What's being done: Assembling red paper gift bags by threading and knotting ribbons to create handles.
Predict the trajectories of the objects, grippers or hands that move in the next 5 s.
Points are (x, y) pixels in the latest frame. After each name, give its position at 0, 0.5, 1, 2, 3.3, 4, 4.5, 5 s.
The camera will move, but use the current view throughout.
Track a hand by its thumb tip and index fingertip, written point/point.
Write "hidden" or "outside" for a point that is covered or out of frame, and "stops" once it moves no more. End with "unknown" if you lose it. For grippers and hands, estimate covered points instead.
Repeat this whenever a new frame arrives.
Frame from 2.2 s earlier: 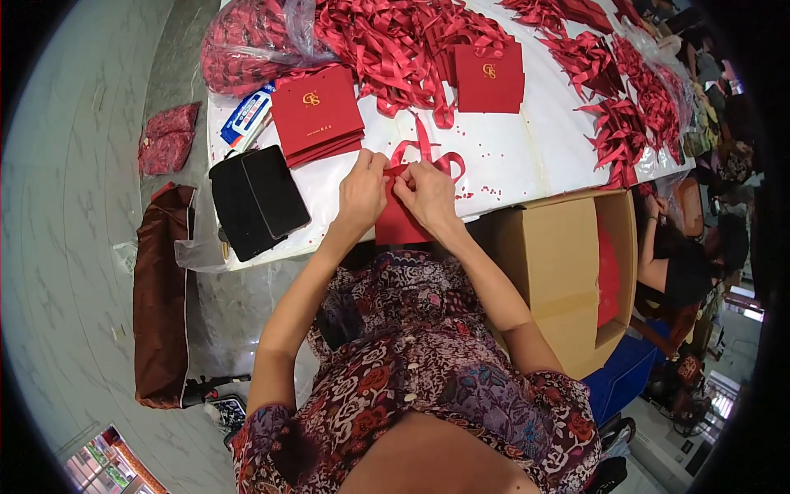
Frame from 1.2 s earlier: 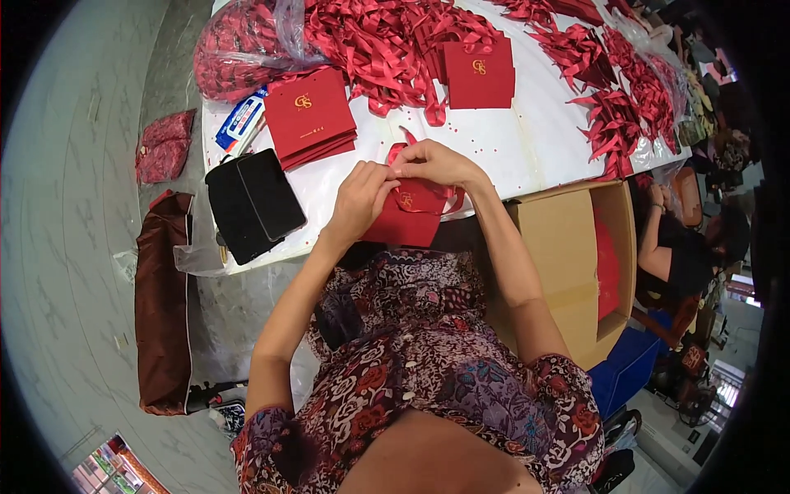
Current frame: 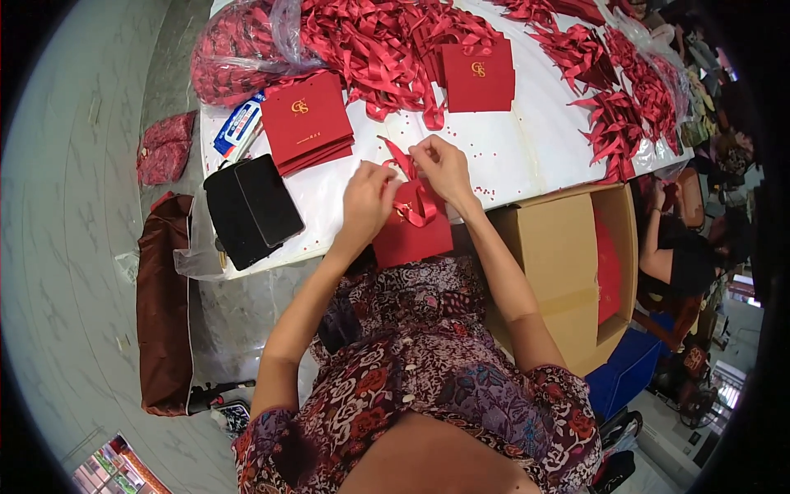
red paper gift bag: (411, 227) (408, 227) (407, 206) (437, 144) (487, 69) stops
red paper gift bag: (306, 117) (306, 117) (306, 117) (306, 117) (305, 116) (380, 176) (399, 193) (400, 209)
red satin ribbon: (413, 189) (409, 188) (415, 178) (433, 101) hidden hidden hidden hidden
red satin ribbon: hidden hidden hidden hidden hidden (454, 99) (476, 182) (479, 182)
left hand: (402, 184)/(393, 180) (383, 168)/(375, 168) (391, 164)/(383, 153) (426, 149)/(410, 122) (337, 152)/(333, 124) (386, 217)/(400, 200) (402, 202)/(401, 178) (397, 185)/(392, 164)
right hand: (413, 151)/(417, 155) (398, 159)/(400, 159) (424, 143)/(423, 147) (455, 154)/(478, 126) (477, 96)/(506, 73) (474, 106)/(474, 108) (456, 171)/(449, 165) (413, 182)/(417, 176)

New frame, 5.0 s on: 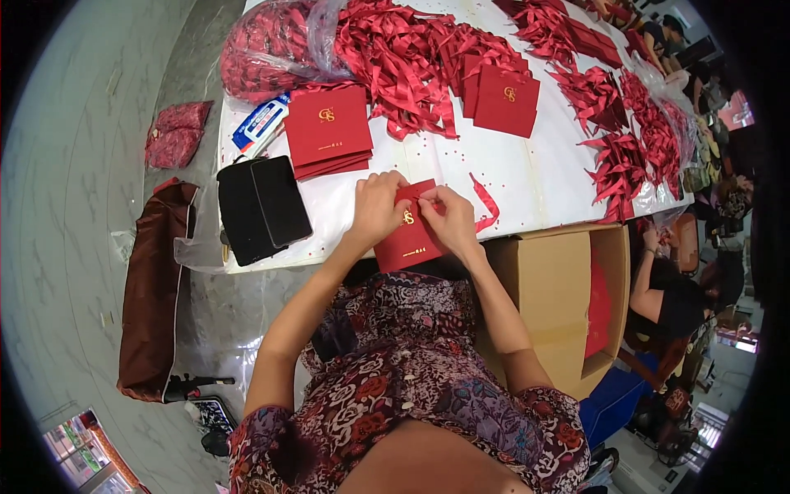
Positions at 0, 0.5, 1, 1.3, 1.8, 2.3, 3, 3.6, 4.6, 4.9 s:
red paper gift bag: (406, 227) (402, 228) (395, 236) (387, 229) (398, 231) (391, 217) (393, 215) (394, 216) (404, 225) (407, 226)
red satin ribbon: (485, 210) (484, 209) (484, 213) (461, 220) (442, 222) (414, 201) (431, 197) (425, 188) (432, 185) (436, 188)
left hand: (406, 203)/(403, 182) (403, 205)/(408, 186) (403, 212)/(413, 198) (401, 207)/(413, 196) (411, 204)/(409, 194) (399, 186)/(395, 176) (416, 237)/(419, 234) (385, 209)/(387, 196) (386, 197)/(381, 184) (391, 197)/(392, 188)
right hand: (421, 203)/(426, 198) (420, 197)/(426, 195) (417, 205)/(428, 196) (419, 191)/(425, 203) (442, 161)/(442, 171) (426, 221)/(438, 214) (438, 179)/(436, 186) (390, 220)/(393, 206) (397, 199)/(404, 196) (399, 197)/(405, 194)

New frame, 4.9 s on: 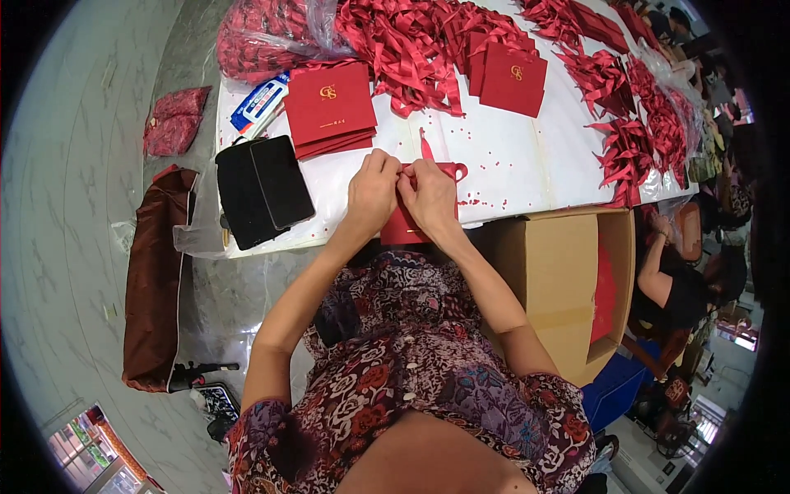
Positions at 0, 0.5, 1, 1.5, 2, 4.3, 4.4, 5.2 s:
red paper gift bag: (412, 206) (406, 221) (399, 225) (396, 221) (395, 224) (512, 80) stops
red paper gift bag: (330, 103) (330, 103) (330, 103) (330, 103) (330, 103) (390, 195) stops
red satin ribbon: (442, 168) (411, 189) (420, 218) (404, 186) (413, 187) hidden hidden hidden
red satin ribbon: hidden hidden hidden hidden hidden (449, 116) (449, 116) (439, 154)
left hand: (396, 177)/(397, 168) (391, 182)/(392, 173) (392, 186)/(397, 181) (381, 180)/(383, 173) (398, 164)/(389, 158) (411, 236)/(414, 199) (412, 229)/(413, 195) (429, 177)/(433, 179)
right hand: (403, 176)/(410, 174) (409, 175)/(411, 174) (400, 180)/(404, 186) (403, 141)/(406, 145) (412, 157)/(426, 159) (455, 131)/(461, 131) (453, 136)/(460, 136) (441, 171)/(446, 168)

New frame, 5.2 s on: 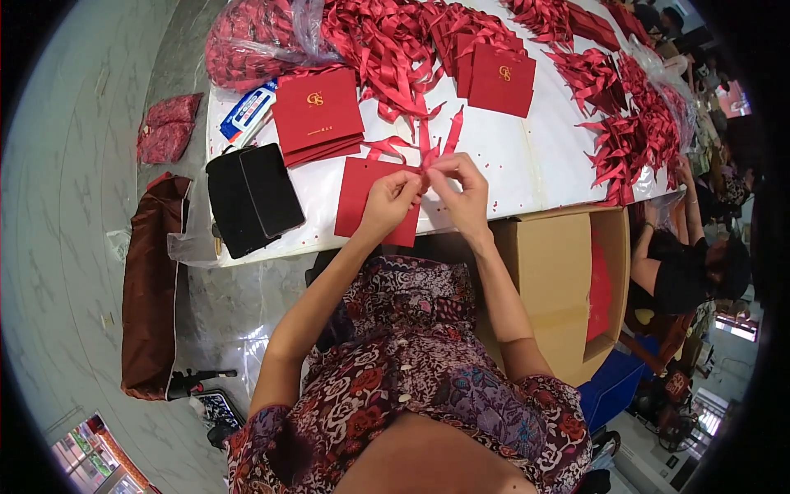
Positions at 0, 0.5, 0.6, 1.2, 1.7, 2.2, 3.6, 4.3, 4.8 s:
red paper gift bag: (377, 201) (380, 203) (381, 205) (384, 214) (379, 218) (376, 214) (381, 209) (379, 210) (385, 217)
red satin ribbon: (428, 158) (454, 213) (445, 221) (422, 235) (422, 234) (431, 248) (407, 199) (390, 185) (400, 177)
left hand: (418, 181)/(423, 183) (398, 185)/(397, 161) (398, 187)/(395, 161) (397, 188)/(398, 176) (385, 190)/(390, 179) (394, 192)/(400, 184) (383, 228)/(382, 223) (364, 199)/(366, 196) (359, 191)/(355, 176)
right hand: (430, 175)/(435, 172) (488, 192)/(490, 187) (441, 191)/(442, 186) (407, 186)/(414, 185) (399, 184)/(409, 181) (404, 181)/(404, 183) (423, 173)/(431, 173) (369, 208)/(369, 196) (371, 190)/(381, 187)

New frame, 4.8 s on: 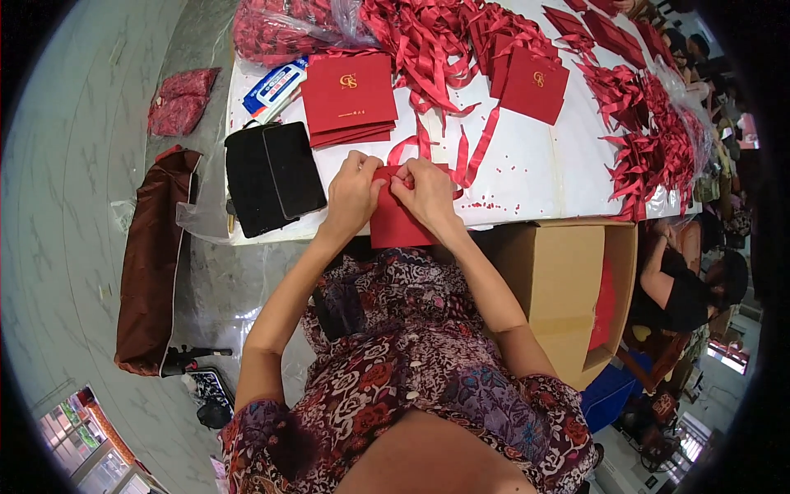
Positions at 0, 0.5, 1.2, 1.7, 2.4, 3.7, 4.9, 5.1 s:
red paper gift bag: (406, 207) (407, 210) (406, 216) (405, 226) (410, 224) (437, 210) (535, 88) (541, 95)
red satin ribbon: (426, 169) (419, 163) (428, 216) (425, 184) (427, 199) (459, 149) (542, 64) (549, 71)
left hand: (382, 179)/(381, 163) (385, 177)/(385, 173) (400, 188)/(398, 182) (394, 182)/(383, 177) (404, 157)/(400, 152) (423, 213)/(420, 177) (378, 152)/(384, 131) (367, 134)/(369, 105)
right hand: (396, 179)/(405, 177) (394, 179)/(404, 176) (402, 175)/(406, 179) (429, 137)/(433, 145) (430, 161)/(438, 158) (468, 113)/(466, 114) (536, 103)/(563, 102) (524, 112)/(544, 108)

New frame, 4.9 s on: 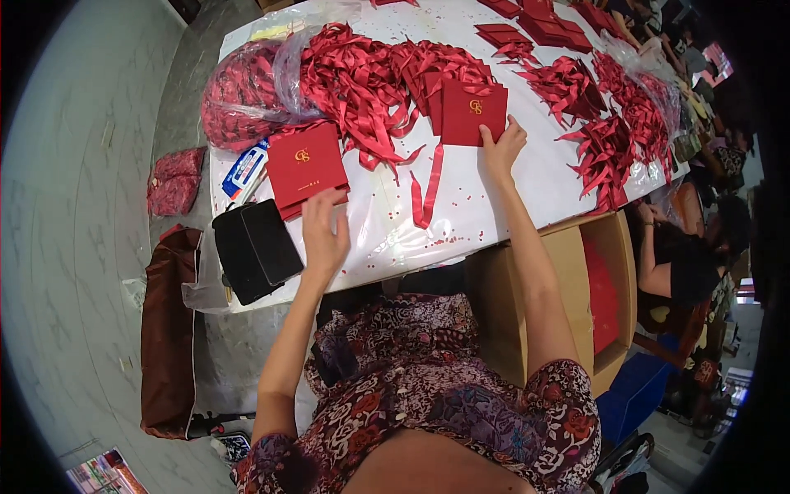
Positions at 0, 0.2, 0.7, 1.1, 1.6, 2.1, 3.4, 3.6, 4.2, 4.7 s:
red paper gift bag: (306, 164) (308, 163) (314, 176) (355, 246) (358, 248) (366, 254) (366, 263) (363, 265) (347, 255) (352, 263)
red satin ribbon: (427, 201) (427, 201) (398, 203) (394, 218) (379, 218) (367, 233) (370, 213) (373, 217) (374, 266) (370, 239)
left hand: (341, 213)/(341, 194) (329, 199)/(324, 174) (326, 215)/(333, 192) (365, 283)/(375, 267) (367, 237)/(351, 210) (371, 232)/(363, 216) (372, 233)/(371, 220) (366, 235)/(364, 223) (372, 231)/(370, 226) (361, 231)/(349, 225)
right hand: (484, 127)/(509, 116) (473, 139)/(491, 129) (414, 222)/(413, 214) (410, 229)/(413, 224) (403, 223)/(405, 218) (382, 225)/(388, 221) (380, 229)/(386, 225) (377, 231)/(383, 225) (372, 217)/(378, 223) (412, 203)/(421, 206)

